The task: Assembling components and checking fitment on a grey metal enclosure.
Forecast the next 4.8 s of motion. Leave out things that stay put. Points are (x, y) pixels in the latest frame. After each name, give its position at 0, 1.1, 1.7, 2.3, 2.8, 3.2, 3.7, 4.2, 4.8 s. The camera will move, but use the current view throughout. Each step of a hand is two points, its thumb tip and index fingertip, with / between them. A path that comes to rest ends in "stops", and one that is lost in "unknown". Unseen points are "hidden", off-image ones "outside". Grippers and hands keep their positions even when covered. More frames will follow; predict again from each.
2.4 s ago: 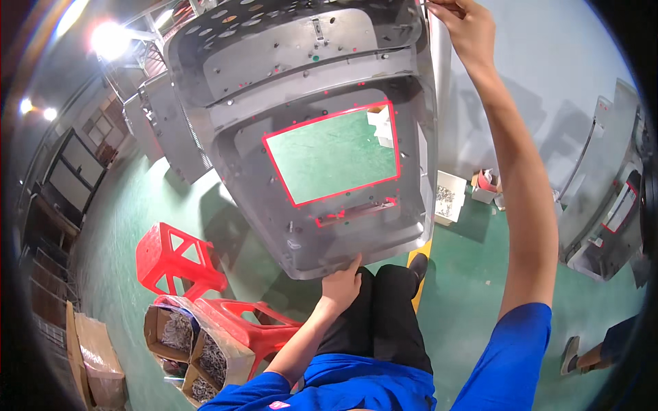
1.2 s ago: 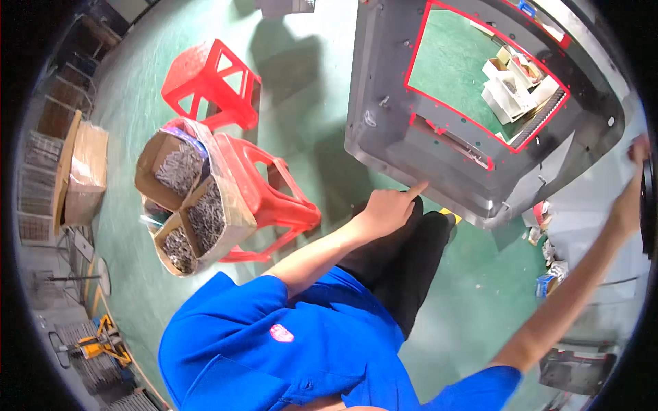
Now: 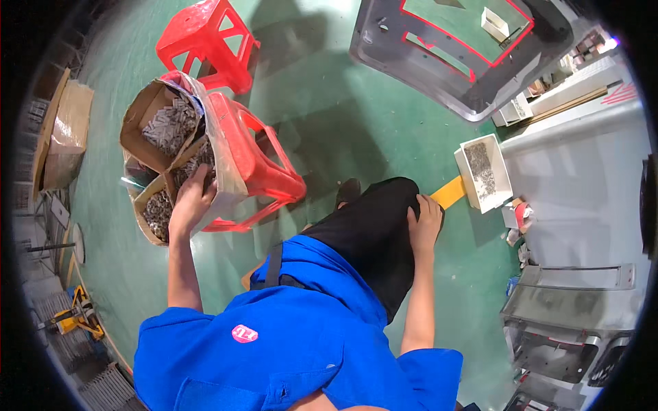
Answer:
grey metal enclosure with red-edged window: (560, 334) (560, 334) (560, 334) (560, 334) (560, 334) (560, 334) (560, 334) (560, 334) (546, 243)
handful of small grey plugs: (197, 173) (196, 176) (342, 227) (378, 246) (432, 271) (455, 279) (456, 269) (475, 264) (477, 272)
left hand: (214, 183)/(208, 172) (201, 179)/(201, 177) (363, 218)/(348, 233) (401, 234)/(391, 249) (457, 262)/(447, 276) (473, 272)/(470, 283) (475, 260)/(470, 271) (486, 257)/(485, 268) (493, 250)/(488, 272)
right hand: (411, 210)/(421, 196) (429, 228)/(433, 223) (369, 231)/(374, 220) (399, 251)/(403, 251) (448, 286)/(453, 289) (467, 292)/(470, 293) (467, 279)/(475, 279) (517, 289)/(520, 283) (491, 279)/(494, 275)

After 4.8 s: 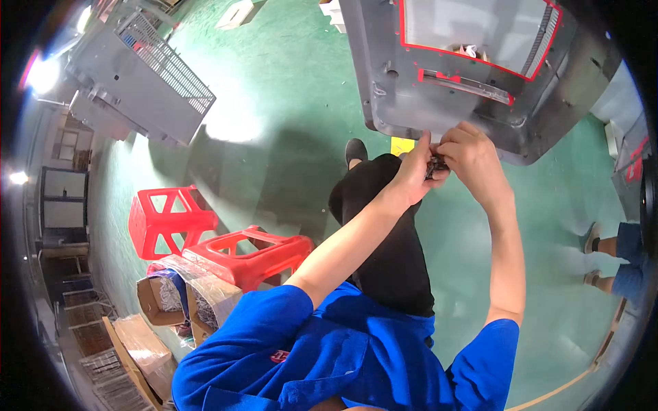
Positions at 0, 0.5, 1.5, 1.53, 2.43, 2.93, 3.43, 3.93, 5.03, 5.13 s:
grey metal enclosure with red-edged window: (478, 51) (460, 39) (449, 7) (449, 6) outside outside outside (307, 6) outside (250, 3)
handful of small grey plugs: (435, 165) (428, 154) (418, 171) (419, 170) (381, 137) (353, 141) (359, 156) (361, 154) (385, 151) (388, 154)
left hand: (425, 131)/(446, 153) (429, 137)/(442, 137) (428, 160)/(426, 133) (428, 161)/(426, 134) (381, 110)/(398, 103) (349, 110)/(364, 88) (370, 135)/(371, 118) (373, 134)/(376, 117) (384, 132)/(395, 125) (386, 136)/(394, 124)
right hand: (449, 157)/(445, 151) (447, 92)/(446, 80) (419, 79)/(415, 73) (419, 79)/(415, 73) (389, 121)/(389, 115) (359, 124)/(355, 117) unknown

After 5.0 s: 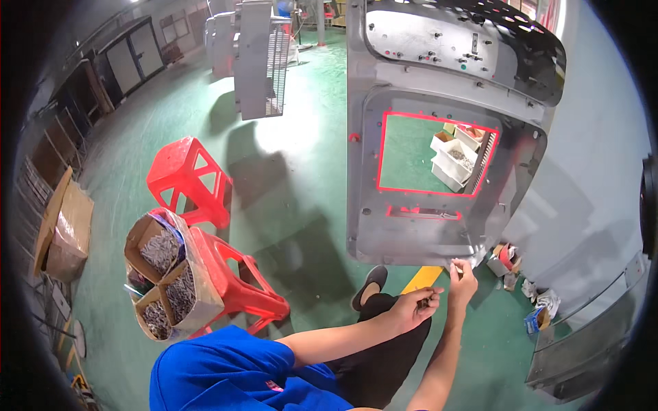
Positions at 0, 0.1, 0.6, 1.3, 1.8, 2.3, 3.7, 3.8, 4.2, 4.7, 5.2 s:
grey metal enclosure with red-edged window: (440, 139) (432, 133) (377, 143) stops
handful of small grey plugs: (423, 303) (423, 306) (442, 314) (435, 321) (436, 325) (437, 321) (442, 334) (441, 338) (438, 342) (420, 341) (431, 338)
left hand: (432, 291)/(442, 291) (432, 294)/(441, 290) (437, 290)/(463, 292) (431, 289)/(465, 300) (440, 299)/(467, 304) (441, 301)/(466, 306) (455, 321)/(460, 327) (454, 322)/(457, 329) (449, 325)/(452, 337) (440, 327)/(440, 339) (439, 328)/(446, 337)
right hand: (455, 265)/(456, 262) (451, 259)/(453, 256) (474, 301)/(476, 298) (436, 328)/(441, 317) (428, 330)/(430, 325) (427, 334)/(429, 327) (455, 314)/(459, 309) (449, 322)/(454, 318) (446, 336)/(452, 330) (436, 339)/(442, 335) (455, 342)/(458, 341)

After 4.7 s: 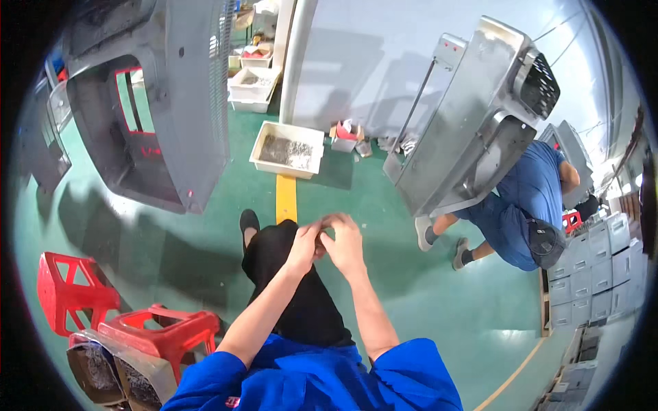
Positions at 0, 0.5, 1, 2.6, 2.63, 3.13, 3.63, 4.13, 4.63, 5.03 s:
grey metal enclosure with red-edged window: (478, 123) (478, 123) (478, 123) (470, 146) (469, 147) (465, 149) (467, 143) (475, 134) (470, 137) (467, 140)
handful of small grey plugs: (314, 245) (321, 235) (319, 236) (317, 244) (317, 243) (324, 237) (324, 236) (323, 242) (323, 243) (325, 238)
left hand: (318, 220)/(329, 229) (320, 222)/(332, 224) (329, 228)/(335, 220) (321, 226)/(332, 233) (322, 226)/(332, 233) (329, 219)/(339, 224) (330, 220)/(340, 224) (331, 224)/(339, 229) (333, 229)/(338, 232) (335, 223)/(342, 228)
right hand: (324, 232)/(326, 225) (341, 222)/(343, 218) (393, 223)/(394, 219) (404, 220)/(408, 219) (402, 219)/(406, 218) (418, 207)/(423, 206) (420, 182)/(424, 180) (415, 175)/(419, 173) (399, 167)/(403, 164) (394, 165)/(398, 162)

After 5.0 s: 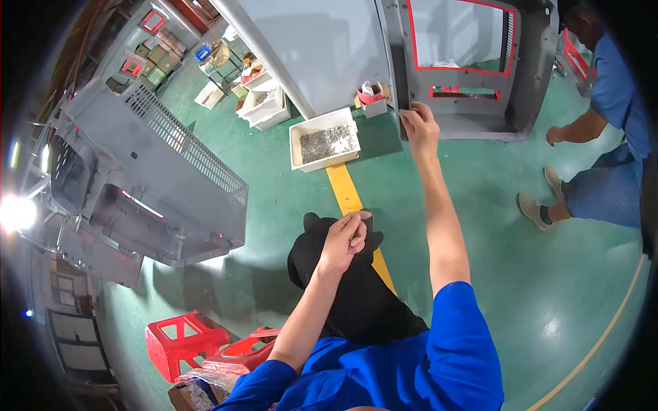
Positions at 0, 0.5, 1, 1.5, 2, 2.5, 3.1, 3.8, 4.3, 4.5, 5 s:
grey metal enclosure with red-edged window: (465, 43) (480, 100) (480, 100) (480, 100) (470, 30) (455, 24) (468, 21) (472, 21) (461, 25) (452, 39) (438, 59)
handful of small grey plugs: (352, 235) (362, 233) (366, 237) (363, 229) (368, 232) (373, 231) (373, 230) (371, 230) (369, 233) (366, 238) (378, 230)
left hand: (356, 216)/(368, 216) (366, 211)/(378, 216) (373, 212)/(374, 234) (367, 212)/(374, 220) (375, 218)/(385, 216) (380, 213)/(390, 211) (381, 209)/(394, 210) (378, 217)/(389, 213) (375, 218)/(385, 215) (372, 223)/(382, 218) (391, 214)/(400, 198)
right hand: (404, 116)/(405, 112) (398, 146)/(401, 127) (381, 225)/(380, 218) (444, 143)/(445, 138) (428, 150)/(429, 148) (427, 151)/(426, 146) (422, 153)/(422, 149) (427, 164)/(427, 159) (426, 164)/(425, 161) (424, 173)/(425, 171) (420, 204)/(422, 201)

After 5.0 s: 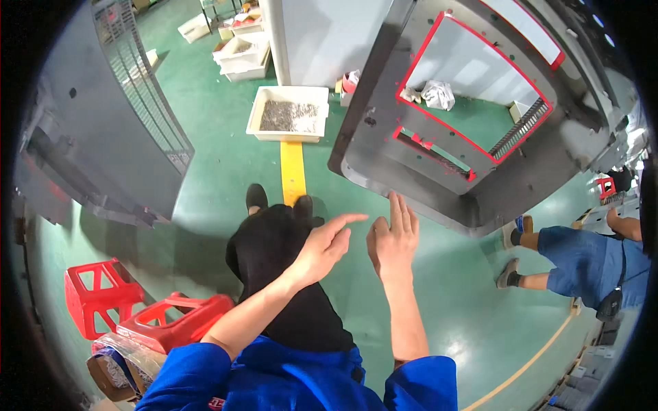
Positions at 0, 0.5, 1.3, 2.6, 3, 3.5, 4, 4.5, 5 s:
grey metal enclosure with red-edged window: (478, 98) (454, 98) (462, 111) (458, 100) (482, 94) (492, 95) (497, 95) (493, 88) (490, 91)
handful of small grey plugs: (329, 247) (349, 242) (351, 236) (344, 222) (350, 223) (342, 216) stops
left hand: (348, 233)/(362, 218) (365, 238)/(377, 200) (364, 230)/(386, 200) (359, 212)/(376, 186) (366, 210)/(375, 201) (347, 204)/(356, 200) (347, 200)/(360, 200) (354, 206)/(364, 202) (351, 201)/(364, 197)
right hand: (379, 228)/(384, 226) (380, 247)/(385, 251) (530, 22)/(535, 15) (395, 207)/(406, 198) (395, 193)/(410, 187) (397, 176)/(414, 162) (403, 174)/(421, 151) (407, 177)/(426, 152) (383, 184)/(397, 165)

